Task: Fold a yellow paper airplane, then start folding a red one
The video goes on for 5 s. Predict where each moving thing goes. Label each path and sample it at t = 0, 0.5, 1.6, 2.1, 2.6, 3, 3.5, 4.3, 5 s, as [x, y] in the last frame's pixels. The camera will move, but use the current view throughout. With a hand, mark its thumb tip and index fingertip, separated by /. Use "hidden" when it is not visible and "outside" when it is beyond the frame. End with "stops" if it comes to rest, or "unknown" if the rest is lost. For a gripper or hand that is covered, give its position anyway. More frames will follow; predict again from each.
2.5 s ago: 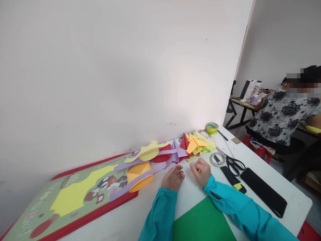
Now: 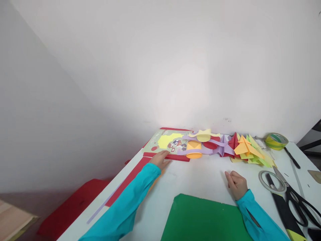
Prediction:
red paper stack with green illustrated cover: [169, 143] [169, 143] [170, 142] [170, 142] [170, 143] [169, 142] [168, 141] [166, 140] [156, 140]
left hand: [170, 159]/[170, 153] [174, 159]/[175, 154] [175, 160]/[176, 155] [177, 160]/[177, 157] [177, 159]/[177, 154] [177, 157]/[177, 155] unknown
right hand: [226, 173]/[228, 187] [227, 172]/[228, 186] [226, 172]/[228, 186] [226, 172]/[228, 186] [226, 172]/[228, 185] [226, 172]/[228, 186] [226, 172]/[228, 186] [226, 172]/[229, 186] [181, 164]/[180, 155]

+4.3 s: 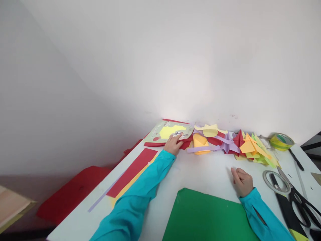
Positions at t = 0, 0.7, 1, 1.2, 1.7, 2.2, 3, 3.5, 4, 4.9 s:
red paper sheet: hidden hidden hidden hidden [183, 148] [180, 147] [183, 143] [227, 219] [223, 225] [231, 214]
left hand: [183, 144]/[182, 140] [178, 142]/[183, 139] [179, 142]/[182, 136] [181, 145]/[182, 137] [173, 143]/[176, 133] [171, 139]/[177, 136] [168, 140]/[175, 134] [171, 144]/[178, 142] [187, 155]/[186, 138] [191, 144]/[192, 130]
right hand: [232, 171]/[234, 184] [185, 158]/[184, 149] [188, 147]/[188, 144] [188, 141]/[190, 141] [187, 137]/[188, 138] [183, 137]/[183, 139] [188, 160]/[186, 164] [279, 223]/[271, 215] [275, 232]/[274, 236] [278, 233]/[272, 234]

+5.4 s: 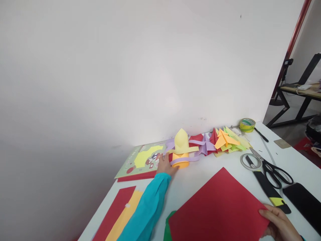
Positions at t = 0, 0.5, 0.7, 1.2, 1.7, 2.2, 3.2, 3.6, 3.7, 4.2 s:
red paper sheet: [221, 210] [223, 210] [224, 209] [211, 209] [213, 215] [215, 222] [216, 221] [215, 224] [215, 223] [217, 221]
left hand: [177, 166]/[168, 153] [183, 157]/[181, 149] [195, 203]/[195, 181] outside/[215, 233] outside outside outside outside outside outside
right hand: [257, 208]/[253, 213] [260, 206]/[256, 210] [260, 203]/[256, 211] [255, 221]/outside [262, 235]/outside outside outside/[267, 215] [272, 240]/[264, 223] [274, 238]/[266, 223] [275, 231]/[271, 224]

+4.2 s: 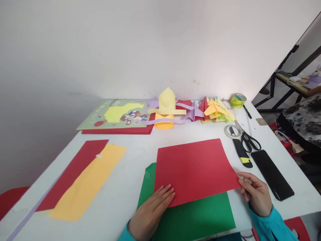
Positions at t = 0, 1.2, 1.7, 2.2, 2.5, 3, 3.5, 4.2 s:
left hand: [162, 206]/[176, 193] [190, 166]/[179, 151] [199, 161]/[193, 146] [183, 161]/[167, 149] [183, 160]/[167, 150] [192, 165]/[179, 151] [185, 157]/[174, 147] [189, 170]/[177, 152]
right hand: [239, 178]/[236, 175] [200, 156]/[207, 142] [193, 159]/[191, 147] [206, 153]/[210, 141] [206, 153]/[212, 141] [200, 150]/[205, 140] [205, 149]/[210, 138] [203, 156]/[205, 143]

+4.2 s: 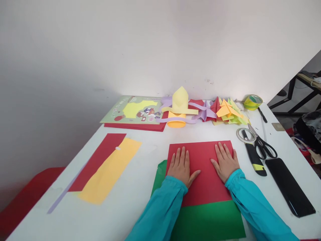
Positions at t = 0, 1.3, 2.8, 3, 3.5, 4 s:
left hand: [198, 170]/[187, 151] [182, 196]/[168, 173] [182, 205]/[174, 178] [177, 207]/[171, 179] [192, 201]/[192, 185] [203, 180]/[200, 162]
right hand: [213, 158]/[215, 145] [230, 182]/[232, 165] [232, 192]/[235, 171] [232, 195]/[235, 172] [212, 195]/[211, 172] [205, 179]/[206, 161]

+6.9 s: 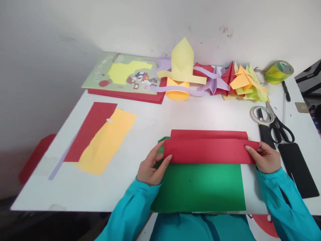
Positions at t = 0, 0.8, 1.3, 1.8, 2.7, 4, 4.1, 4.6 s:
red paper sheet: [210, 148] [205, 142] [204, 136] [206, 134] [213, 136] [219, 163] [222, 164] [216, 153]
left hand: [171, 156]/[164, 141] [212, 157]/[210, 143] [208, 156]/[209, 138] [207, 155]/[209, 137] [211, 156]/[206, 131] [192, 176]/[188, 158] [177, 185]/[173, 169] [170, 167]/[175, 166]
right hand: [246, 146]/[250, 149] [241, 133]/[244, 136] [244, 135]/[242, 132] [244, 135]/[244, 131] [253, 139]/[257, 134] [247, 187]/[234, 174] [254, 188]/[240, 176] [250, 164]/[241, 161]

